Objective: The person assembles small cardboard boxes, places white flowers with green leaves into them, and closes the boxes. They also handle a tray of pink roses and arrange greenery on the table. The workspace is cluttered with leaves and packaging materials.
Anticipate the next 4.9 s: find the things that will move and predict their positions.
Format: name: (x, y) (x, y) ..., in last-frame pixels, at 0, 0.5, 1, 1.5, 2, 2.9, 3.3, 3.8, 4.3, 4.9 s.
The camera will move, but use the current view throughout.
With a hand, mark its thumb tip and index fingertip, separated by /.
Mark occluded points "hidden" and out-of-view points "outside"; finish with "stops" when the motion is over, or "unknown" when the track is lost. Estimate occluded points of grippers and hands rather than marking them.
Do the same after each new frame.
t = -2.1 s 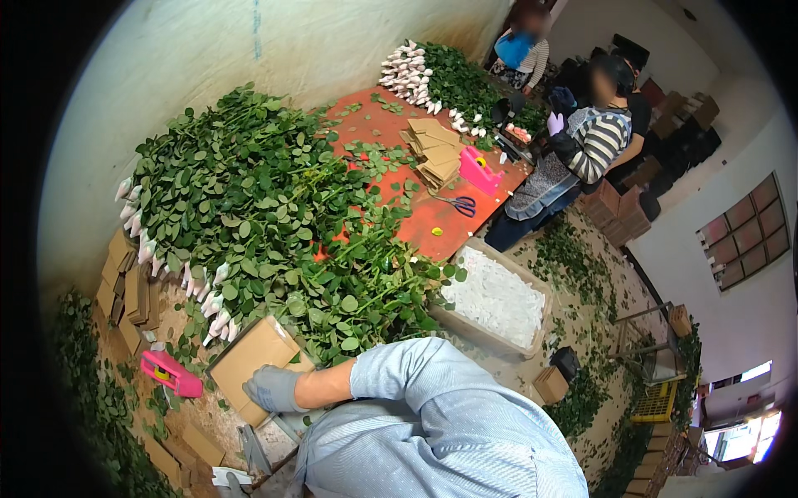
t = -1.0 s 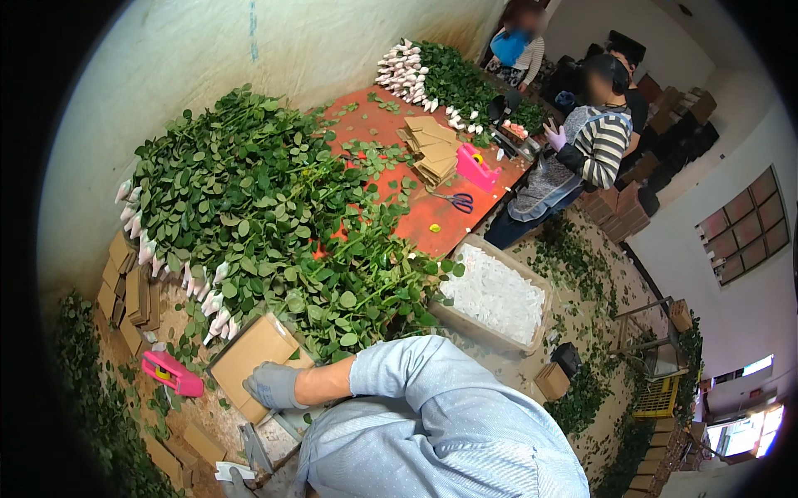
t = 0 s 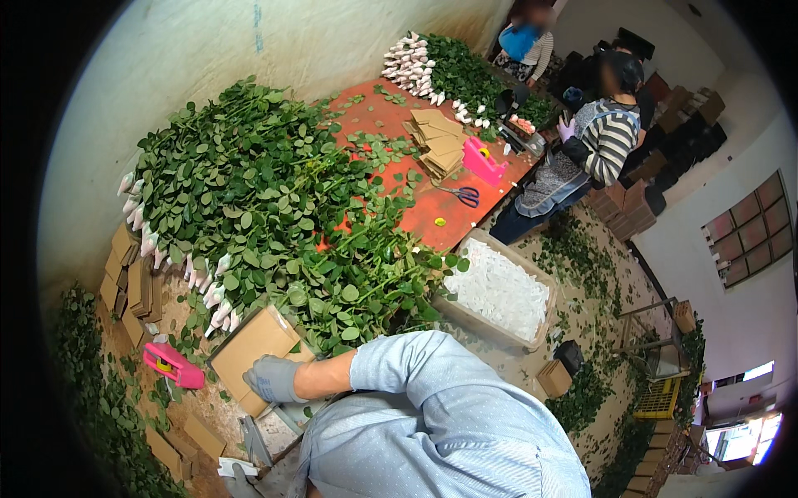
grey metal plier stapler: (254, 442) (254, 442) (254, 442) (254, 442) (254, 442) (248, 422) (249, 414) (254, 395) (242, 390) (238, 359)
rose bunch wrapped in cardboard and clear plastic: (261, 357) (255, 367) (275, 348) (271, 348) (271, 351) (272, 355) (274, 356) (276, 354) (278, 348) (284, 347)
left hand: (232, 464)/(237, 463) (247, 482)/(240, 474) (291, 495)/outside (233, 453)/(224, 449) (214, 430)/(208, 429) (255, 442)/(255, 418) (245, 435)/(247, 411) (254, 411)/(245, 402) (231, 404)/(225, 391) (225, 360)/(223, 356)
right hand: (266, 388)/(265, 383) (264, 402)/(253, 391) (288, 368)/(262, 363) (287, 372)/(259, 364) (276, 375)/(261, 368) (284, 382)/(250, 378) (283, 384)/(253, 379) (285, 379)/(257, 366) (286, 366)/(265, 363) (301, 369)/(271, 356)

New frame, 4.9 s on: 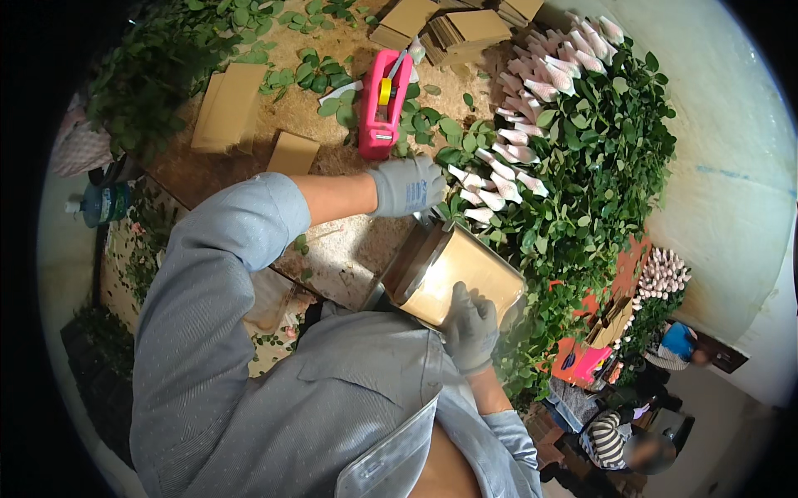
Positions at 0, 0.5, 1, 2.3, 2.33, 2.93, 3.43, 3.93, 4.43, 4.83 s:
grey metal plier stapler: (426, 215) (401, 231) (377, 297) (362, 292) (369, 295) (459, 297) (449, 280) (452, 273) (491, 267) (459, 269)
rose bunch wrapped in cardboard and clear plastic: (459, 279) (460, 277) (462, 275) (445, 262) (443, 258) (470, 279) (474, 283) (474, 283) (450, 268) (457, 263)
left hand: (419, 196)/(422, 190) (387, 212)/(390, 203) (372, 278)/(377, 266) (377, 305)/(378, 279) (393, 302)/(395, 275) (455, 292)/(455, 278) (439, 292)/(445, 259) (440, 293)/(441, 247) (407, 312)/(449, 292) (407, 300)/(439, 287)
right hand: (455, 323)/(462, 288) (451, 322)/(465, 285) (457, 319)/(468, 282) (433, 294)/(441, 266) (435, 294)/(445, 267) (433, 339)/(475, 288) (421, 323)/(453, 290) (417, 321)/(467, 283) (473, 298)/(492, 271) (459, 285)/(478, 258)

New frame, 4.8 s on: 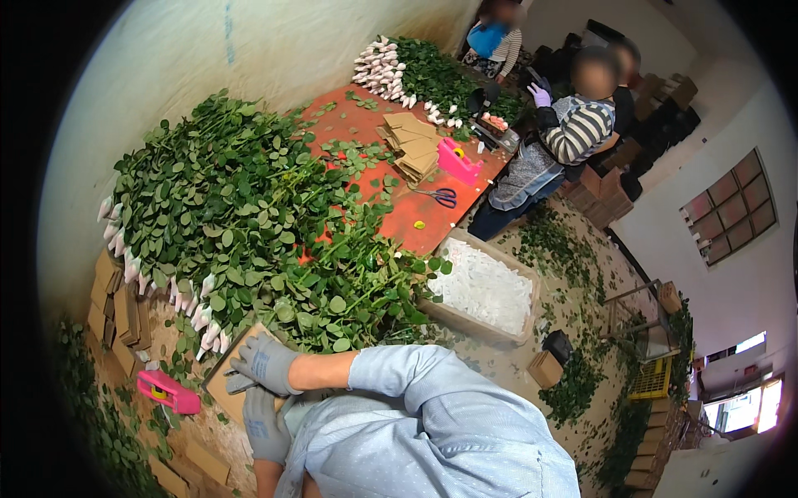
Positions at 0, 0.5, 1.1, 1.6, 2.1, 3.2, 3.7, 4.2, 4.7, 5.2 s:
grey metal plier stapler: (242, 381) (243, 380) (243, 379) (244, 378) (243, 379) (310, 343) (314, 336) (314, 340) (308, 348) (306, 348)
right hand: (263, 377)/(241, 358) (263, 380)/(241, 359) (263, 378)/(241, 358) (267, 379)/(241, 357) (268, 379)/(242, 358) (331, 349)/(316, 335) (335, 340)/(325, 328) (336, 338)/(324, 331) (325, 349)/(312, 343) (325, 352)/(318, 336)

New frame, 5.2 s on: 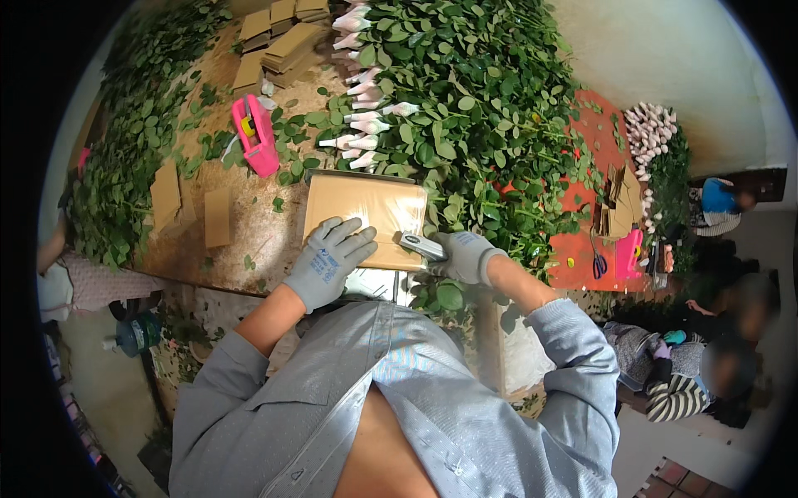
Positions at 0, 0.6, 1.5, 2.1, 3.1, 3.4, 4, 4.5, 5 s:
grey metal plier stapler: (423, 247) (352, 212) (322, 217) (295, 219) (260, 244) (263, 241) (254, 255) stops
rose bunch wrapped in cardboard and clear plastic: (365, 222) (365, 219) (382, 221) (373, 215) (365, 218) stops
left hand: (349, 265)/(370, 246) (341, 263)/(354, 234) (323, 197)/(336, 189) (282, 190)/(309, 192) (272, 259)/(250, 233) (273, 254)/(255, 229) (331, 267)/(346, 232) stops
right hand: (436, 267)/(440, 249) (360, 239)/(380, 189) (371, 234)/(385, 211) (364, 245)/(370, 230) (379, 255)/(370, 230) (377, 256)/(368, 231) (399, 258)/(399, 234) (417, 254)/(438, 242) (406, 206)/(431, 186)

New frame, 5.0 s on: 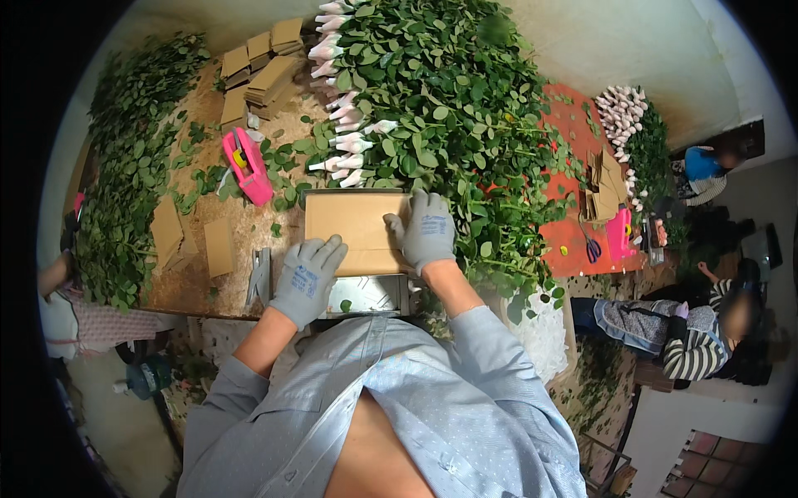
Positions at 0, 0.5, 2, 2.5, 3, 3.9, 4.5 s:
rose bunch wrapped in cardboard and clear plastic: (359, 233) (360, 235) (362, 227) (365, 229) (369, 229) (360, 233) (343, 226)
left hand: (330, 282)/(343, 247) (327, 283)/(339, 250) (317, 279)/(333, 244) (318, 278)/(333, 245) (317, 276)/(334, 244) (334, 284)/(345, 251) (285, 286)/(276, 262)
right hand: (397, 215)/(418, 193) (422, 213)/(421, 219) (403, 244)/(407, 223) (403, 244)/(405, 225) (404, 250)/(412, 224) (415, 261)/(404, 240) (335, 216)/(331, 198)

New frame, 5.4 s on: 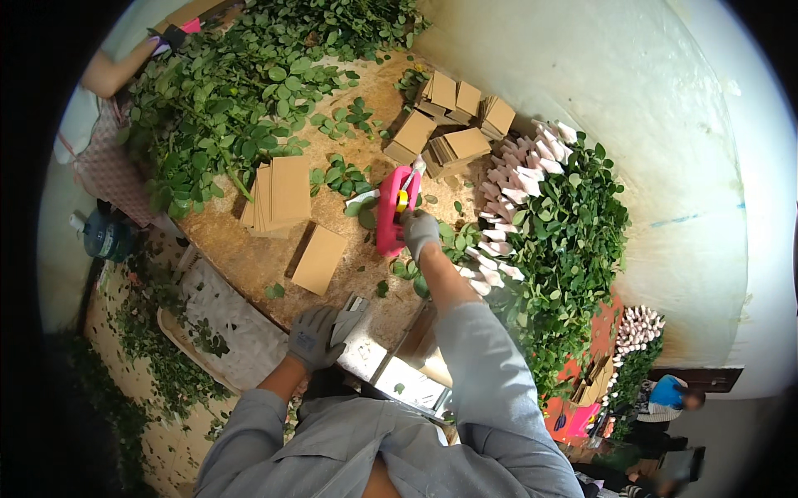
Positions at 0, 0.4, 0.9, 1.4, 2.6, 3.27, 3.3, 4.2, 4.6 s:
rose bunch wrapped in cardboard and clear plastic: (433, 351) (433, 351) (433, 351) (433, 351) (433, 351) (433, 351) (433, 351) (432, 334) (413, 330)
left hand: (341, 345)/(334, 309) (343, 346)/(336, 309) (335, 339)/(330, 306) (332, 337)/(328, 303) (374, 250)/(379, 253) (392, 238)/(383, 248) (390, 236)/(381, 246) (494, 318)/(486, 316) (477, 320)/(472, 305)
right hand: (401, 211)/(407, 222) (382, 256)/(378, 265) (488, 333)/(483, 341) (485, 394)/(488, 402) (408, 259)/(409, 259) (380, 341)/(383, 345) (380, 337)/(382, 342) (550, 375)/(533, 384) (505, 390)/(485, 401)

